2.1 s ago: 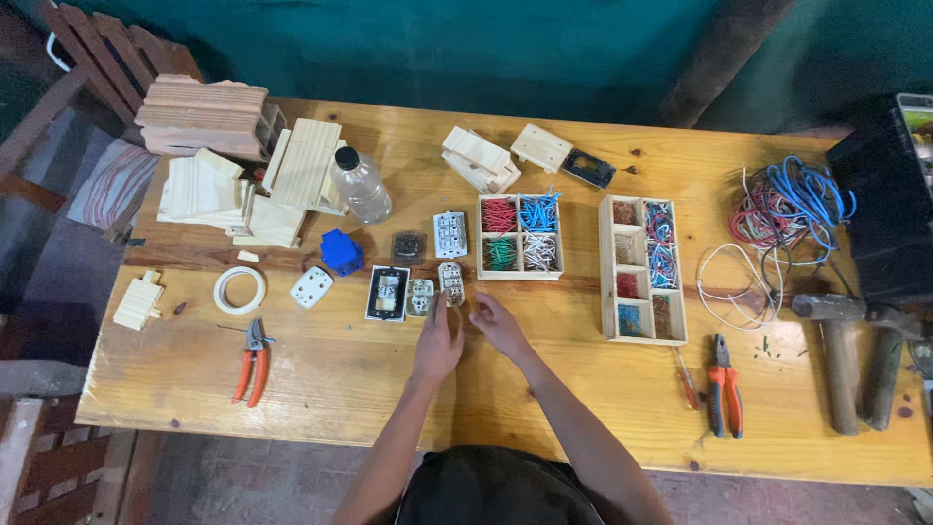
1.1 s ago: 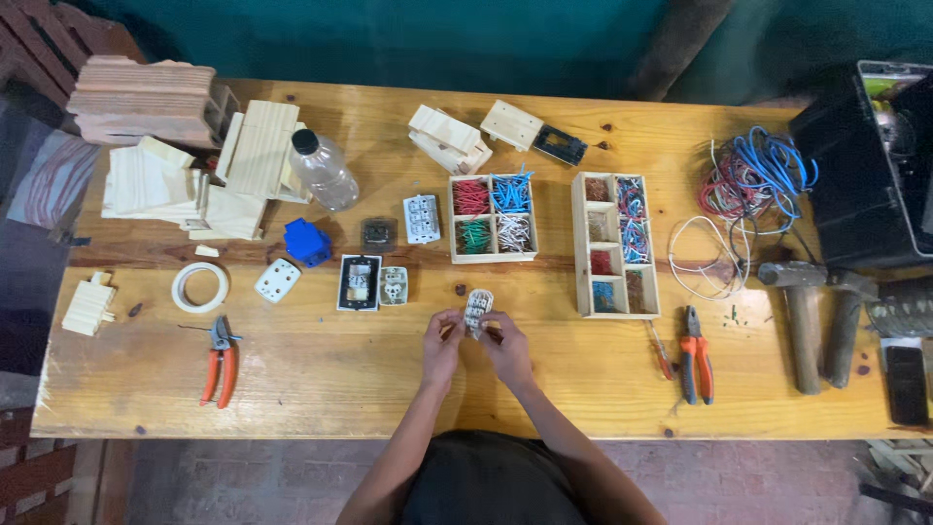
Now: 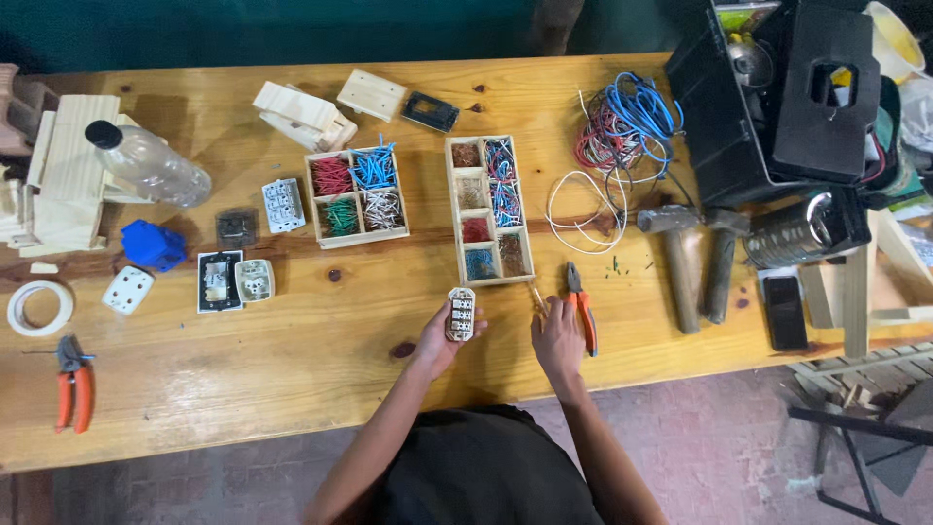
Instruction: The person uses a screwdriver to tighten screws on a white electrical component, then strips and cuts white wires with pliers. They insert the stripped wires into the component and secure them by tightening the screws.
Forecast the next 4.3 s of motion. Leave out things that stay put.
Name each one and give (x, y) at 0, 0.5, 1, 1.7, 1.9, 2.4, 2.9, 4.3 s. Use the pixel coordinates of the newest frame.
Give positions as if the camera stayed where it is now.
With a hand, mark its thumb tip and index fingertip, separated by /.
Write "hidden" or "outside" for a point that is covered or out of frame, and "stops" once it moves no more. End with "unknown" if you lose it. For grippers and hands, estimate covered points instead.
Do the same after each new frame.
small red-handled screwdriver: (539, 303) (559, 322) (504, 382) (478, 326) (471, 327) (476, 320) (459, 307) (454, 278)
right hand: (536, 319)/(549, 300) (562, 339)/(576, 338) (515, 325)/(524, 306) (494, 286)/(506, 276) (497, 287)/(509, 278) (512, 294)/(495, 281) (500, 302)/(491, 285) (505, 289)/(512, 285)

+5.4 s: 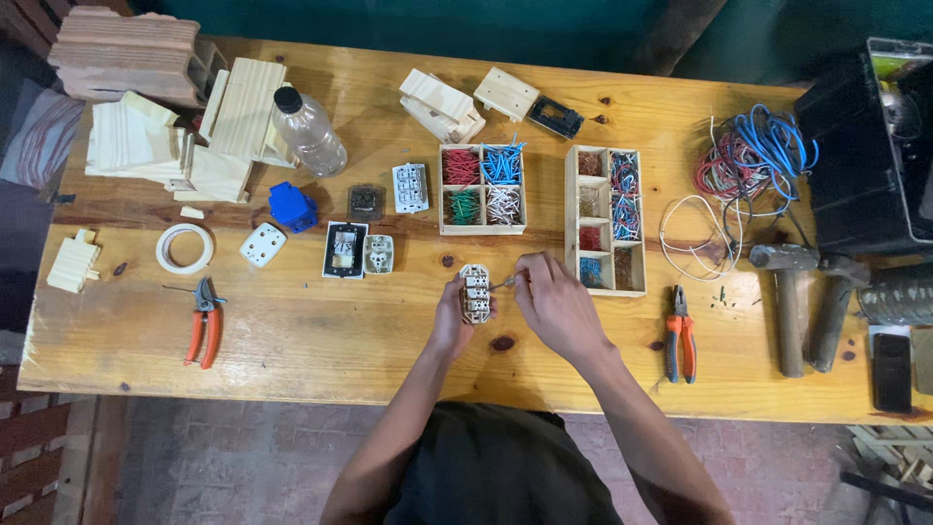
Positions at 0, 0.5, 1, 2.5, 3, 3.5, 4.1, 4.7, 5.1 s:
right hand: (521, 280)/(522, 275) (506, 284)/(508, 273) (514, 285)/(503, 258) (506, 292)/(511, 281) (514, 306)/(514, 296) (512, 304)/(513, 297) (509, 299)/(513, 297) (500, 309)/(498, 297) (508, 298)/(498, 290)

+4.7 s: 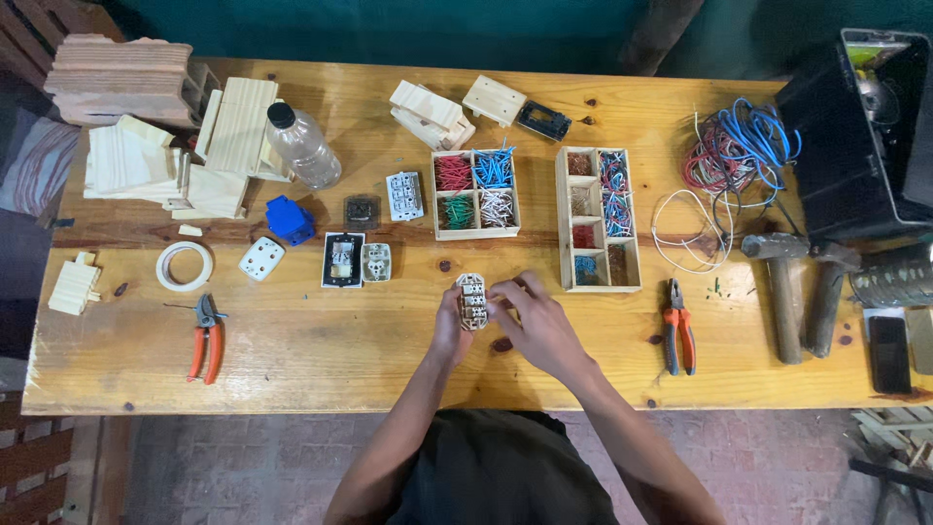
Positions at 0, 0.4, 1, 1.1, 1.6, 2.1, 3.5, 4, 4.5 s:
small red-handled screwdriver: (497, 302) (498, 303) (502, 314) (503, 311) (510, 308) (510, 306) (523, 311) stops
left hand: (460, 287)/(474, 281) (460, 288)/(473, 282) (459, 287)/(471, 284) (460, 288)/(472, 284) (463, 287)/(476, 285) (460, 287)/(474, 285) (488, 309)/(477, 306) (480, 293)/(466, 277) (625, 281)/(626, 276)
right hand: (495, 310)/(492, 298) (502, 299)/(491, 291) (512, 311)/(519, 296) (512, 315)/(512, 294) (509, 317)/(502, 298) (523, 312)/(513, 299) (510, 329)/(528, 327) (544, 320)/(557, 327) (649, 277)/(653, 281)

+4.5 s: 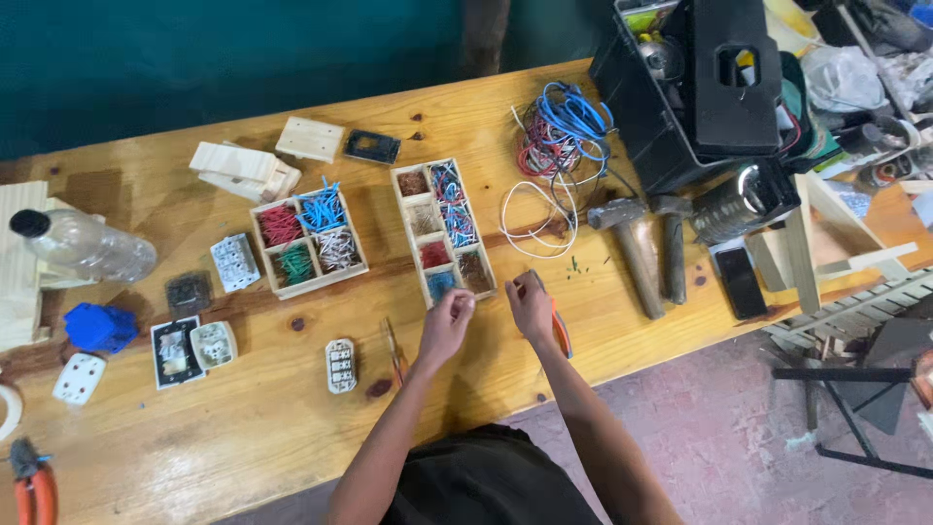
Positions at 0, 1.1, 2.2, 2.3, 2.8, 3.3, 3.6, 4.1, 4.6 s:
orange and grey combination pliers: (560, 325) (560, 325) (560, 325) (560, 325) (560, 325) (560, 325) (560, 325) (560, 325) (550, 307)
short white wire: hidden (496, 278) (376, 424) (374, 425) (370, 423) (381, 409) (397, 388) (420, 382) (437, 367)
left hand: (472, 303)/(474, 297) (464, 307)/(481, 286) (367, 370)/(367, 365) (361, 367)/(363, 365) (369, 367)/(367, 355) (375, 358)/(374, 349) (389, 375)/(389, 372) (406, 357)/(411, 361) (397, 346)/(408, 351)
right hand: (507, 284)/(513, 285) (457, 316)/(460, 299) (377, 436)/(381, 446) (377, 445)/(371, 447) (374, 447)/(370, 453) (394, 426)/(389, 431) (411, 399)/(406, 407) (509, 335)/(513, 334) (547, 328)/(554, 334)

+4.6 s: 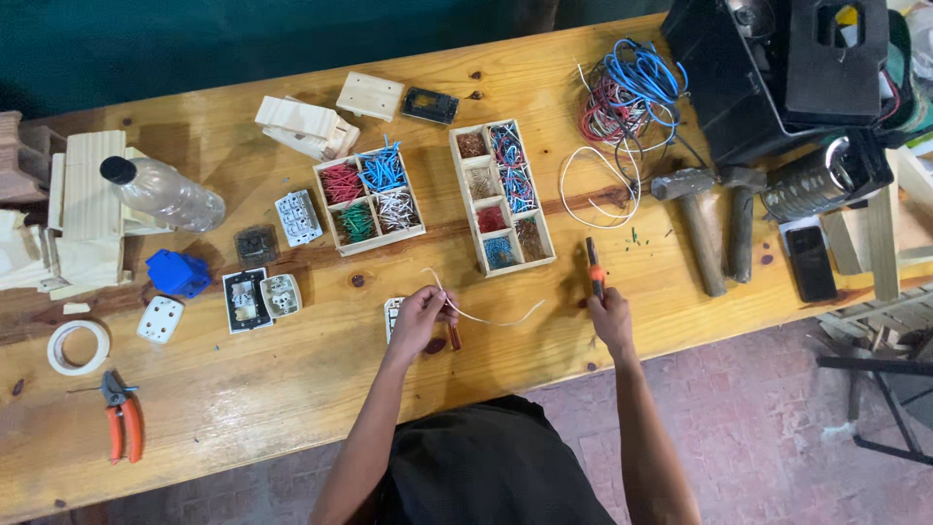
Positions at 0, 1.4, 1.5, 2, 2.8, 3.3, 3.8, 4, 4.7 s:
orange and grey combination pliers: (596, 276) (474, 321) (474, 319) (476, 314) (476, 314) (469, 325) (482, 333) (486, 333) (478, 325)
short white wire: (480, 319) (457, 291) (458, 289) (454, 287) (457, 285) (448, 299) (467, 306) (473, 305) (467, 300)
left hand: (442, 294)/(452, 299) (411, 281)/(421, 284) (413, 280)/(424, 283) (424, 284)/(429, 284) (430, 287)/(435, 286) (442, 298)/(443, 299) (459, 308)/(459, 309) (464, 307)/(464, 308) (509, 338)/(499, 339)
right hand: (591, 296)/(597, 304) (487, 335)/(480, 341) (486, 334)/(479, 340) (482, 335)/(477, 328) (480, 336)/(472, 327) (468, 360)/(475, 324) (471, 357)/(479, 358) (476, 354)/(485, 358) (472, 349)/(472, 343)

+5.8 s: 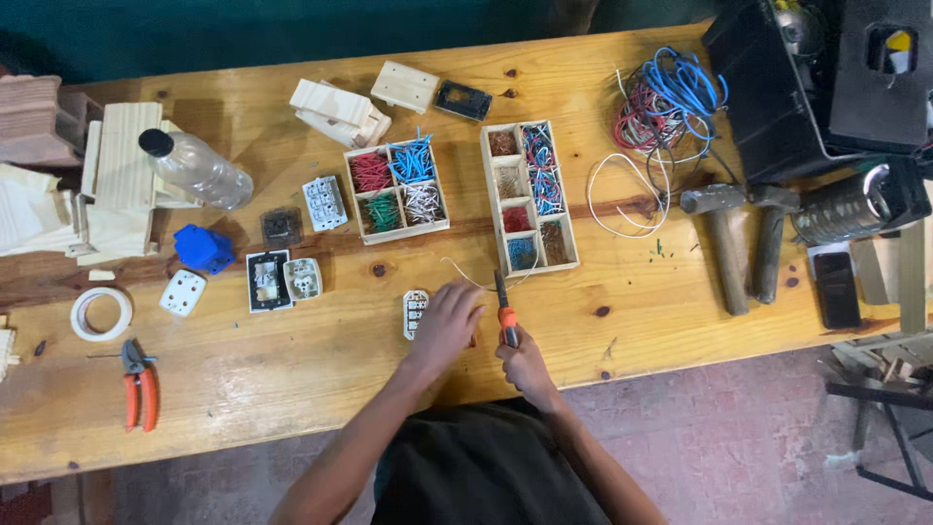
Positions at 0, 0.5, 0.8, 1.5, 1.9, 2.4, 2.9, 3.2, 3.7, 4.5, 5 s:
orange and grey combination pliers: (507, 319) (503, 324) (504, 324) (519, 325) (524, 329) (521, 330) (517, 324) (512, 313) (500, 313) (507, 322) (510, 321)
short white wire: (494, 289) (496, 291) (495, 288) (510, 291) (514, 293) (512, 291) (522, 282) (523, 274) (513, 278) (510, 286) (510, 286)
left hand: (485, 309)/(484, 292) (485, 298)/(482, 295) (483, 294)/(484, 293) (510, 294)/(501, 299) (513, 297)/(504, 304) (512, 297)/(501, 308) (509, 291)/(502, 277) (526, 335)/(517, 322) (527, 327)/(525, 330) (489, 299)/(486, 279) (486, 293)/(481, 294)
right hand: (498, 350)/(501, 345) (492, 357)/(492, 347) (491, 362)/(485, 335) (520, 366)/(491, 329) (534, 363)/(495, 327) (510, 355)/(491, 337) (494, 345)/(500, 341) (499, 333)/(503, 327) (485, 323)/(487, 325) (493, 344)/(497, 344) (497, 347)/(500, 343)

